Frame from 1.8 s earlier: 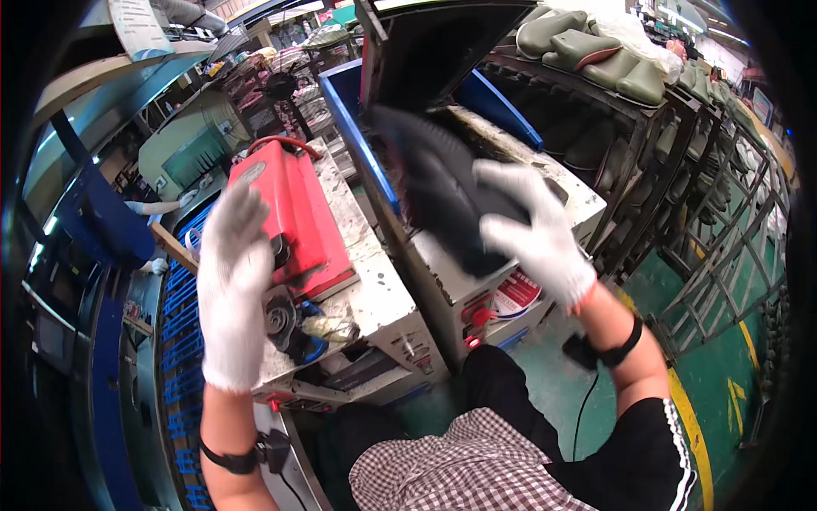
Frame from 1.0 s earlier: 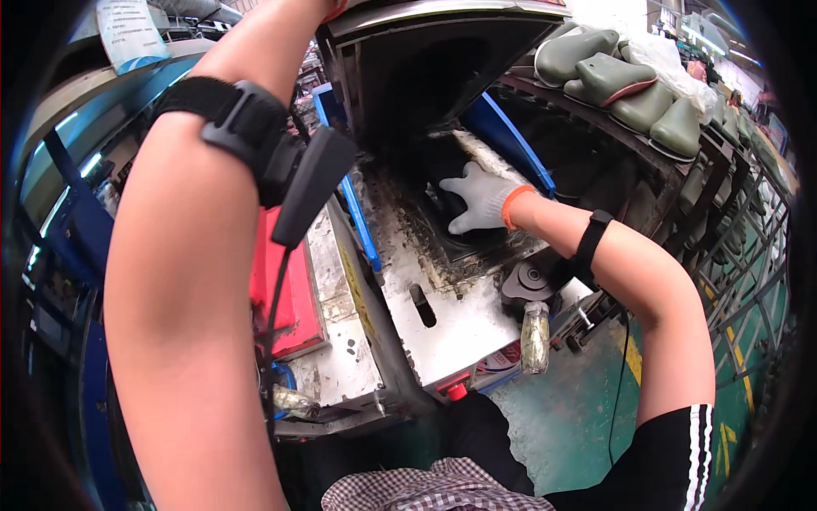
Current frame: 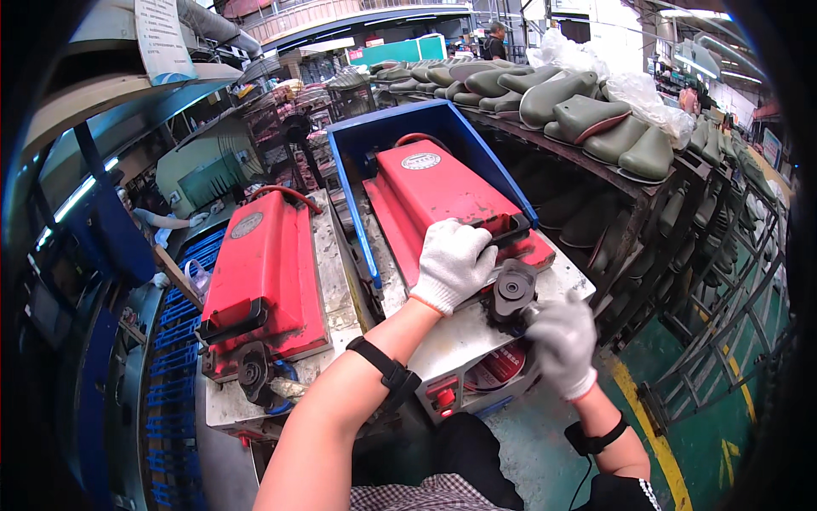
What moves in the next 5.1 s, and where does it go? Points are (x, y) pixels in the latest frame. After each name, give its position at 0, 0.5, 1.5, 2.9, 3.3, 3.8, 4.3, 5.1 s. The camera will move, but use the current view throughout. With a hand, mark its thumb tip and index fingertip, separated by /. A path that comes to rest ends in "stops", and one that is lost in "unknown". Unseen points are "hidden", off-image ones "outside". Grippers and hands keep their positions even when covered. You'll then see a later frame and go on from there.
black cam latch with taped handle: (523, 300) (515, 294) (506, 316) stops
left hand: (490, 250)/(485, 246) (415, 310)/(418, 279) (284, 321)/(269, 319) stops
right hand: (542, 337)/(536, 328) (519, 323)/(516, 312) (285, 382)/(278, 351) stops

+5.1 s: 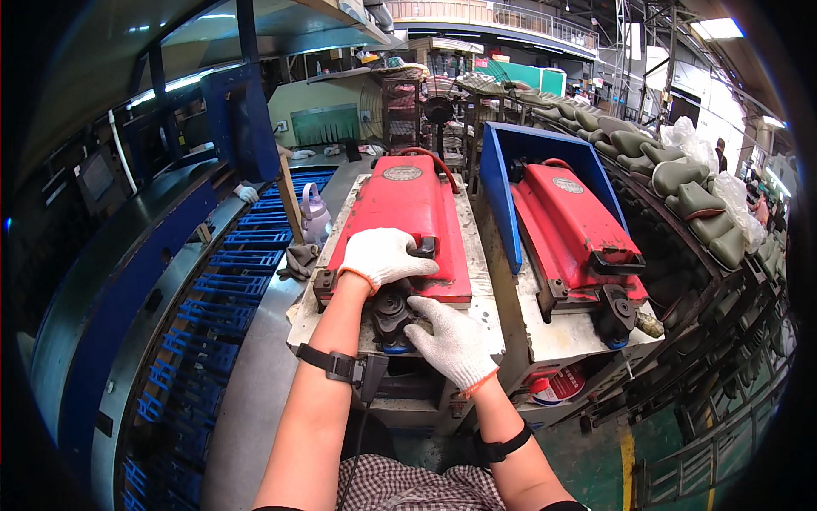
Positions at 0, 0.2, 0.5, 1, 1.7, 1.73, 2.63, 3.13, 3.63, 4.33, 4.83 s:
black shoe: hidden hidden hidden hidden hidden hidden hidden hidden hidden (392, 223) (284, 271)
red press lid with black handle: (403, 220) (403, 220) (403, 220) (403, 220) (403, 220) (403, 220) (403, 220) (403, 220) (402, 222) (389, 126) (396, 124)
black cam latch with taped handle: (402, 313) (402, 313) (402, 313) (402, 313) (402, 313) (402, 313) (402, 313) (404, 313) (377, 328) stops
left hand: (435, 270)/(407, 262) (434, 269)/(408, 262) (435, 271)/(408, 261) (434, 271)/(408, 259) (435, 271)/(408, 260) (434, 271)/(408, 260) (435, 271)/(408, 258) (433, 270)/(408, 257) (410, 261)/(406, 247) (371, 201)/(358, 154) (279, 264)/(311, 250)
right hand: (411, 328)/(417, 300) (411, 328)/(417, 300) (411, 328)/(417, 299) (411, 328)/(417, 299) (412, 328)/(417, 299) (412, 328)/(417, 299) (411, 327)/(417, 300) (410, 329)/(419, 298) (350, 382)/(341, 339) (383, 248)/(392, 222) (336, 272)/(330, 243)

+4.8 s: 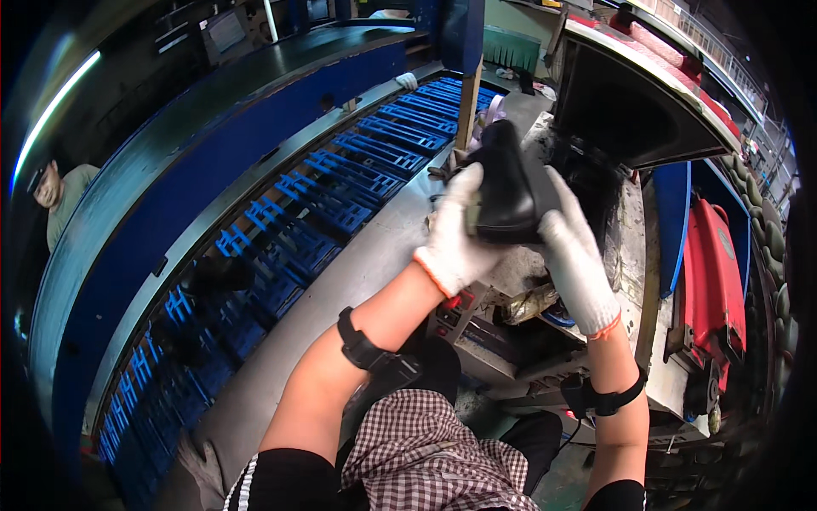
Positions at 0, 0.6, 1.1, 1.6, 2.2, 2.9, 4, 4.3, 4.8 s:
black shoe: (508, 185) (306, 170) (328, 176) stops
black shoe: (222, 277) (222, 277) (209, 287) (248, 260) (575, 187) (589, 187) hidden hidden hidden
red press lid with black handle: (645, 89) (645, 89) (645, 89) (645, 89) (645, 89) (652, 107) (593, 189) (601, 191) (590, 189)
black cam latch with taped handle: (543, 300) (543, 300) (543, 300) (543, 300) (543, 300) (543, 300) (580, 306) (618, 301) (618, 301)
left hand: (475, 169)/(513, 171) (317, 186)/(299, 167) (223, 239)/(189, 241) (238, 271)/(244, 262) (568, 157)/(538, 99) (684, 66)/(664, 43) (617, 259)/(592, 240) (637, 235)/(610, 227) (695, 345)/(704, 319)
right hand: (556, 215)/(549, 176) (639, 330)/(650, 306) (641, 338)/(650, 318) (634, 336)/(637, 309) (584, 198)/(601, 168) (565, 217)/(583, 182) (585, 313)/(554, 304) (671, 372)/(666, 352) (710, 401)/(713, 400)

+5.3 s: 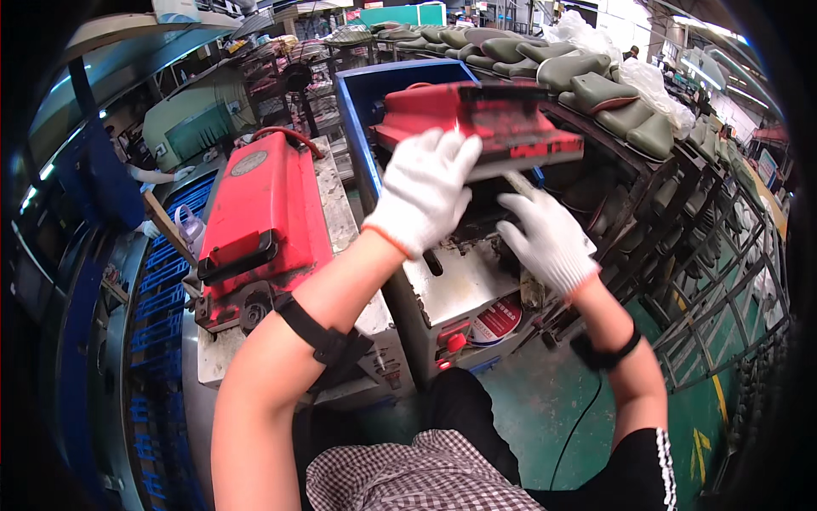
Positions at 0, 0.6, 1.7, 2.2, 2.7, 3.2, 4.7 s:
black shoe: hidden (466, 169) (130, 382) (132, 346) (133, 338) stops
black shoe: hidden hidden (169, 509) (169, 509) (169, 509) outside (451, 166)
red press lid with black handle: (472, 125) (484, 44) (441, 66) (441, 66) (441, 66) (441, 66) (454, 52)
black cam latch with taped handle: (262, 314) hidden (280, 323) (297, 318) (310, 312) (287, 321) (276, 329)
left hand: (466, 190)/(477, 143) (448, 39)/(440, 2) (161, 366)/(165, 363) (160, 349)/(144, 334) (147, 445)/(129, 449) outside (413, 3)/(408, 1)
right hand: (507, 227)/(510, 202) (488, 148)/(488, 161) (315, 338)/(310, 310) (339, 334)/(342, 309) (345, 326)/(347, 304) (329, 331)/(322, 313) (462, 198)/(451, 162)

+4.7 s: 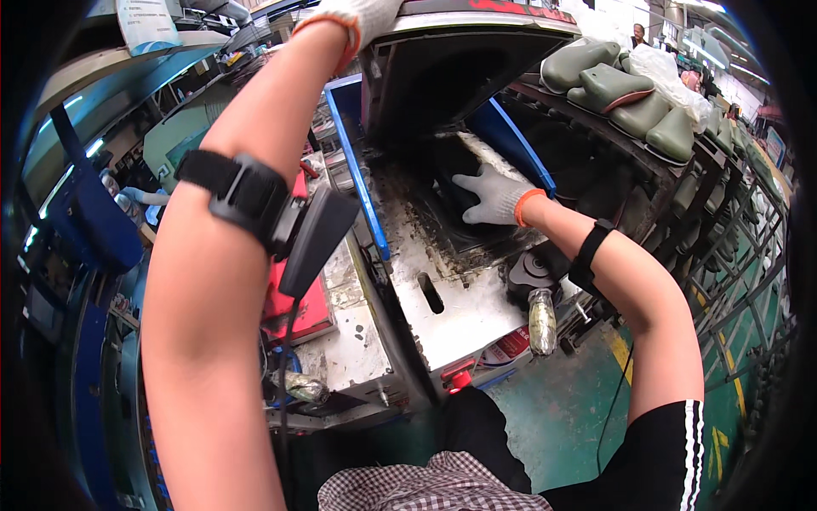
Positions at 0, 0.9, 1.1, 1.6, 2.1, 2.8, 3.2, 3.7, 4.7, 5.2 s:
red press lid with black handle: (460, 57) (479, 164) (475, 176) (467, 174) stops
black cam latch with taped handle: (539, 301) (549, 284) (549, 289) (558, 261) (569, 270) stops
left hand: (403, 8)/(400, 6) (458, 219)/(449, 181) (464, 253)/(456, 212) (462, 261)/(449, 224) (263, 298)/(246, 298) (290, 296)/(279, 299) stops
right hand: (477, 217)/(465, 178) (525, 313)/(520, 295) (535, 342)/(531, 327) (589, 255)/(588, 238) (314, 375)/(305, 339) (295, 367)/(288, 330) stops

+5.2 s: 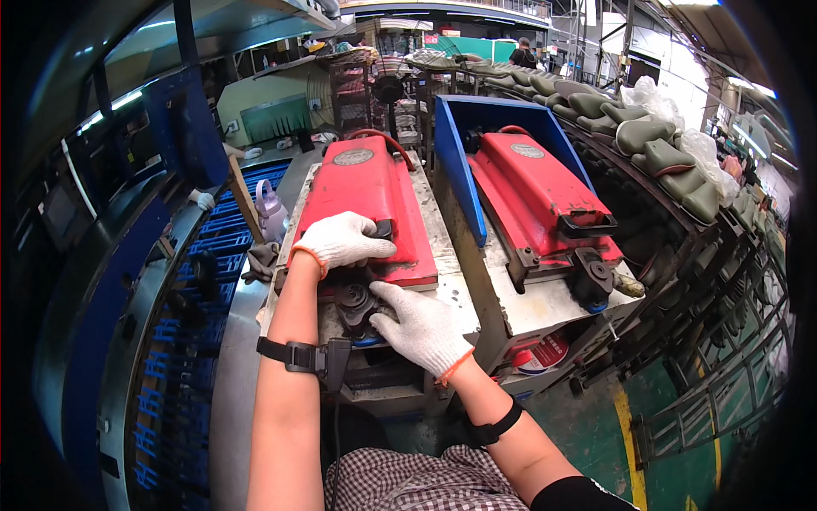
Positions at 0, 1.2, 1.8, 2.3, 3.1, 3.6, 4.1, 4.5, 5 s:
black shoe: hidden hidden hidden hidden hidden (335, 237) (351, 212) (312, 230) (195, 333)
red press lid with black handle: (364, 204) (364, 204) (364, 204) (364, 204) (361, 209) (348, 157) (330, 112) (302, 123) (302, 123)
black cam latch with taped handle: (366, 307) (366, 307) (368, 307) (364, 314) (340, 321) (332, 325) stops
left hand: (391, 251)/(368, 255) (391, 250)/(367, 255) (394, 250)/(370, 256) (394, 250)/(371, 257) (387, 253)/(369, 253) (347, 132)/(341, 107) (321, 142)/(301, 89) (272, 260)/(290, 251) (200, 327)/(205, 328)
right hand: (375, 318)/(378, 285) (376, 312)/(384, 283) (381, 318)/(377, 289) (370, 341)/(371, 300) (315, 364)/(327, 319) (336, 346)/(317, 328) (337, 241)/(352, 205) (347, 204)/(335, 201) (419, 282)/(411, 250)

